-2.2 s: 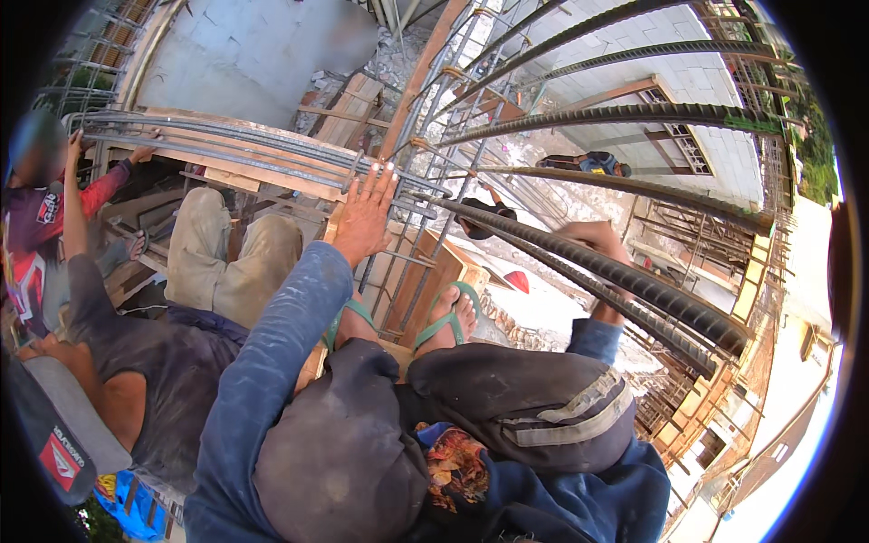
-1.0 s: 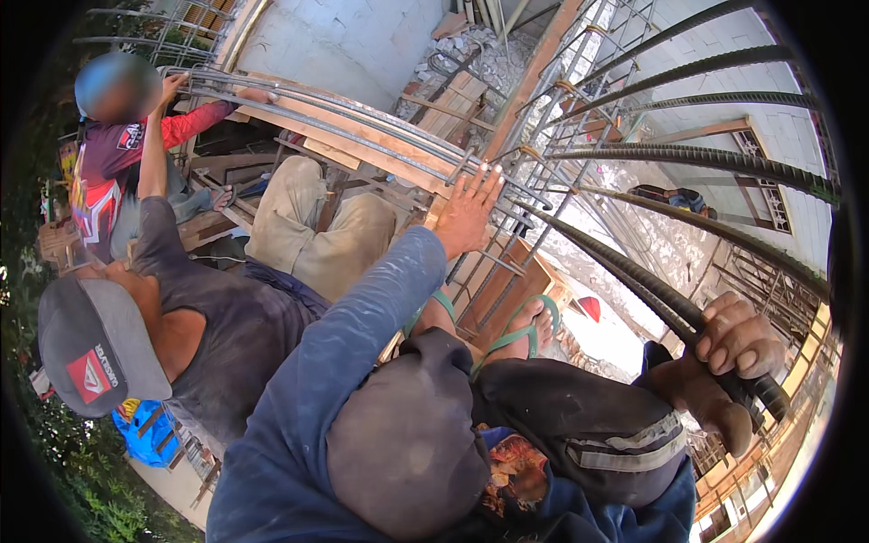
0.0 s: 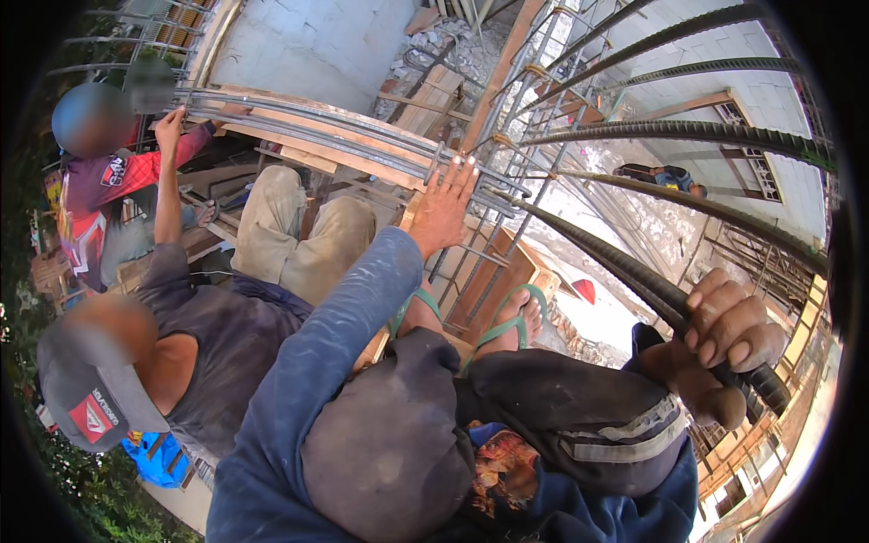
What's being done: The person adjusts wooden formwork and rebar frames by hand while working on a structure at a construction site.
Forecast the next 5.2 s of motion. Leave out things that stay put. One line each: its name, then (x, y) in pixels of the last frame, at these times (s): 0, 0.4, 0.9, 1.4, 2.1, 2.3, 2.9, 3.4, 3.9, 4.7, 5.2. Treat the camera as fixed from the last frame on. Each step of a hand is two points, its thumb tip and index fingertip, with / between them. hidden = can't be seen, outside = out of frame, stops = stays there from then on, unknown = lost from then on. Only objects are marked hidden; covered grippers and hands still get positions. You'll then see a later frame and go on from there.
right hand: (713, 449)/(734, 357) (711, 447)/(736, 361) (724, 404)/(733, 346) (729, 386)/(739, 358) (712, 425)/(739, 359) (715, 416)/(740, 353) (718, 402)/(736, 338) (718, 386)/(736, 351) (713, 380)/(735, 337) (717, 389)/(734, 337) (721, 414)/(740, 353)

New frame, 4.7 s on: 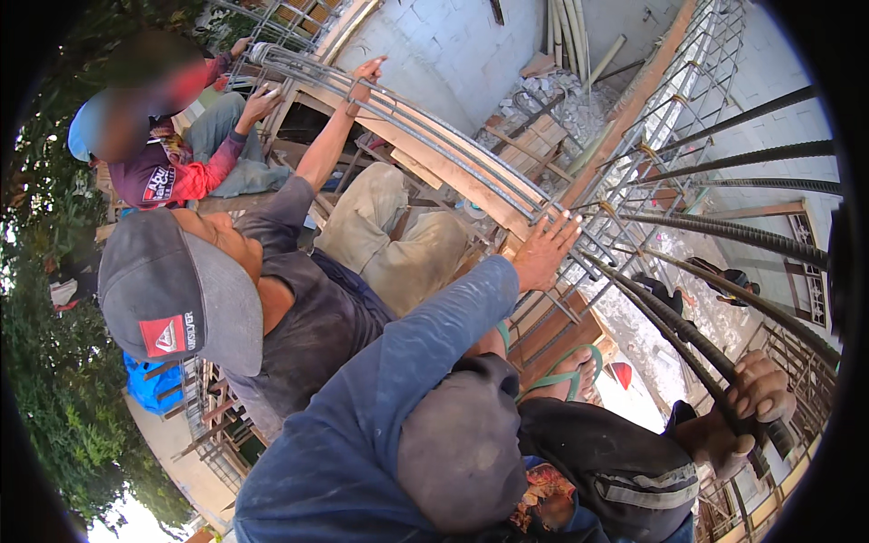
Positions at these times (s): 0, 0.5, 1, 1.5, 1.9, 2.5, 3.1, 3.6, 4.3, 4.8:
left hand: (556, 279)/(580, 231) (570, 257)/(580, 228) (568, 241)/(581, 227) (562, 243)/(577, 228) (561, 243)/(577, 228) (588, 267)/(588, 239) (512, 458)/(485, 405) (320, 453)/(309, 442) (340, 451)/(325, 441) (345, 453)/(327, 437)
right hand: (742, 449)/(761, 414) (743, 464)/(764, 423) (746, 461)/(766, 419) (745, 450)/(765, 411) (746, 451)/(767, 407) (738, 444)/(764, 392) (773, 387)/(775, 350) (754, 447)/(761, 397) (737, 382)/(745, 358) (744, 391)/(747, 380)

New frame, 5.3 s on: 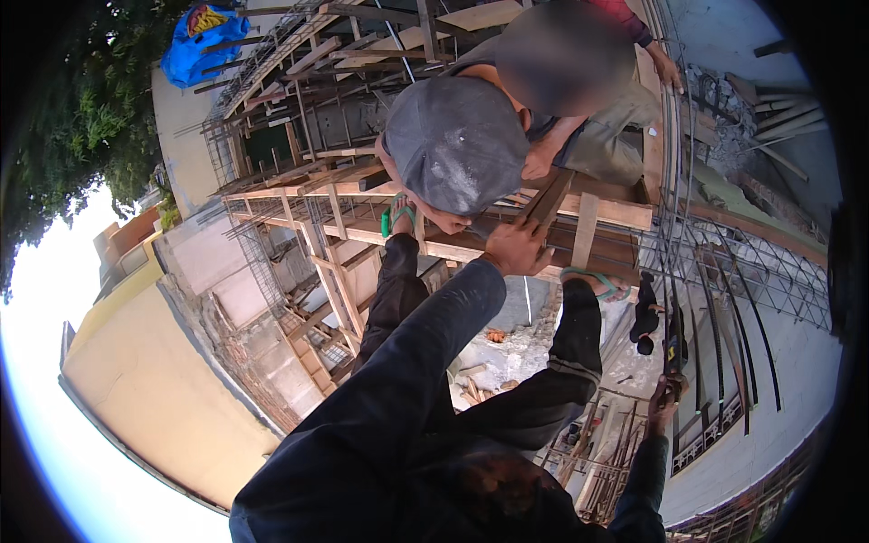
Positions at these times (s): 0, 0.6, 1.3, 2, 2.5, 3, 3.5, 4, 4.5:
left hand: (550, 250)/(548, 226) (546, 249)/(538, 236) (547, 243)/(543, 231) (345, 174)/(338, 170) (385, 198)/(377, 182) (387, 207)/(381, 189) (387, 198)/(382, 187) (344, 242)/(353, 231) (268, 266)/(276, 263)
right hand: (667, 379)/(670, 379) (650, 376)/(681, 369) (569, 244)/(547, 220) (572, 227)/(573, 239) (575, 236)/(575, 241) (587, 255)/(593, 255) (600, 241)/(606, 241) (556, 269)/(567, 265) (335, 323)/(349, 330)

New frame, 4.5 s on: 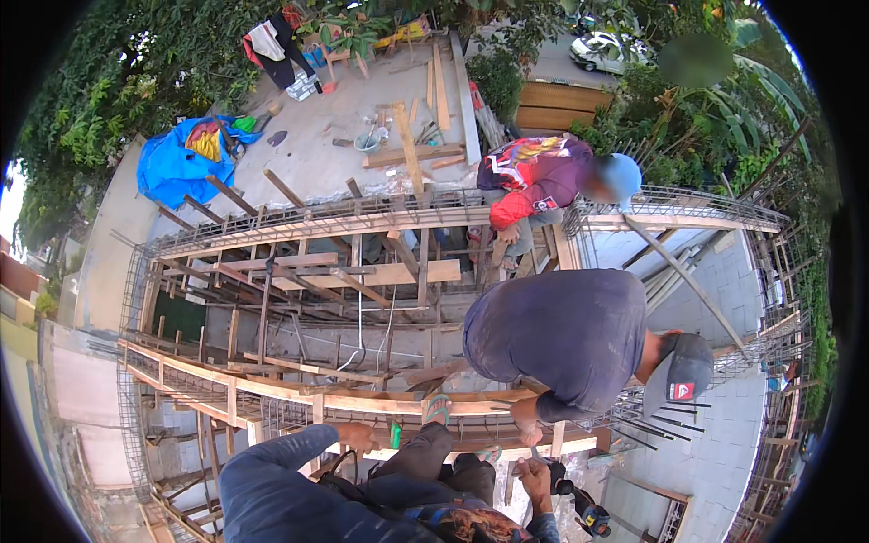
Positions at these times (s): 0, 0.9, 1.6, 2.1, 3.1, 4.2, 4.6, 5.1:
left hand: (383, 445)/(377, 446) (324, 505)/(335, 508) outside outside unknown

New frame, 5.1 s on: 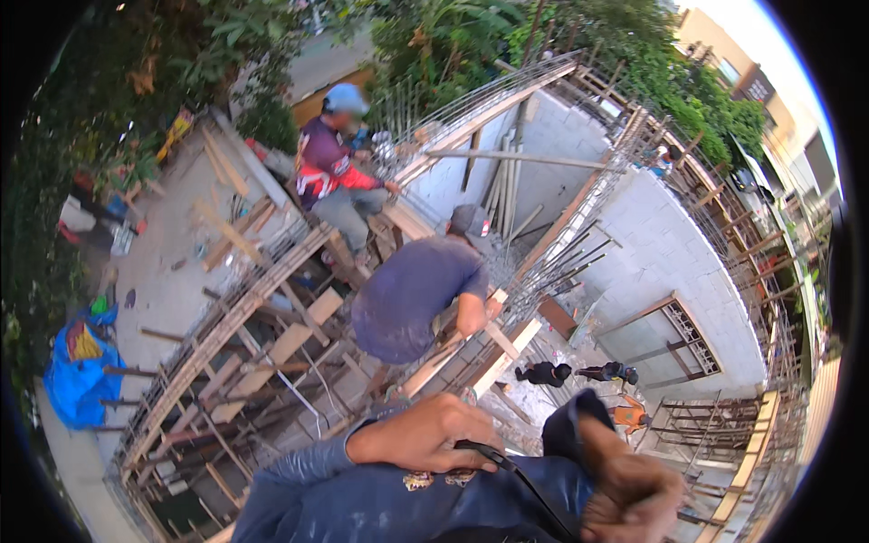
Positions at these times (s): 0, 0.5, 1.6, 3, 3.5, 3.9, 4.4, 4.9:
left hand: (492, 463)/(504, 447) (460, 484)/(494, 463) (359, 452)/(390, 415) unknown
right hand: outside/(594, 536) outside/(661, 525) (436, 356)/(452, 358) unknown

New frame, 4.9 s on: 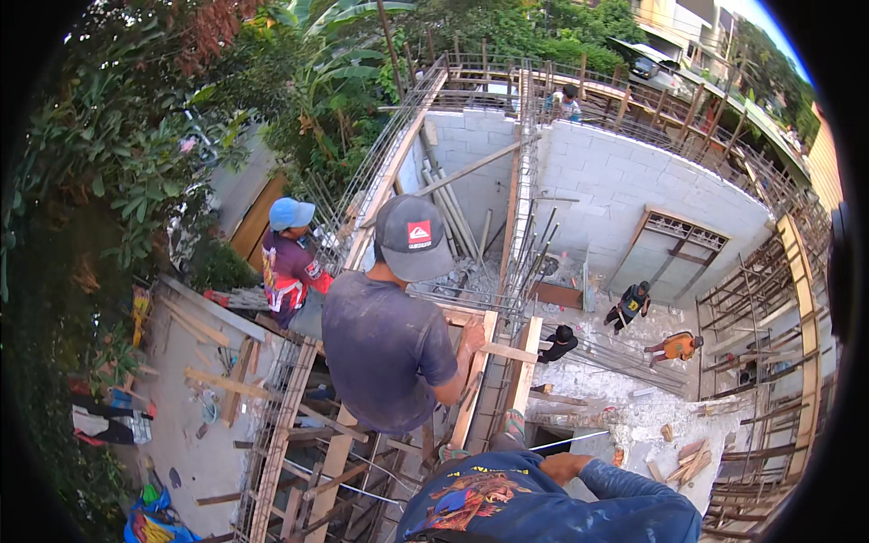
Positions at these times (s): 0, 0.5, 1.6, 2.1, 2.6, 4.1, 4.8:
left hand: (401, 506)/(401, 499) (500, 365)/(494, 341) (528, 360)/(517, 344) (440, 519)/(432, 503) outside/(421, 533) (424, 467)/(421, 478) (422, 460)/(423, 470)
right hand: (549, 490)/(544, 483) (536, 487)/(532, 478) (538, 485)/(533, 475) (536, 488)/(536, 477) (536, 462)/(541, 446) (476, 377)/(481, 368) (504, 393)/(509, 390)

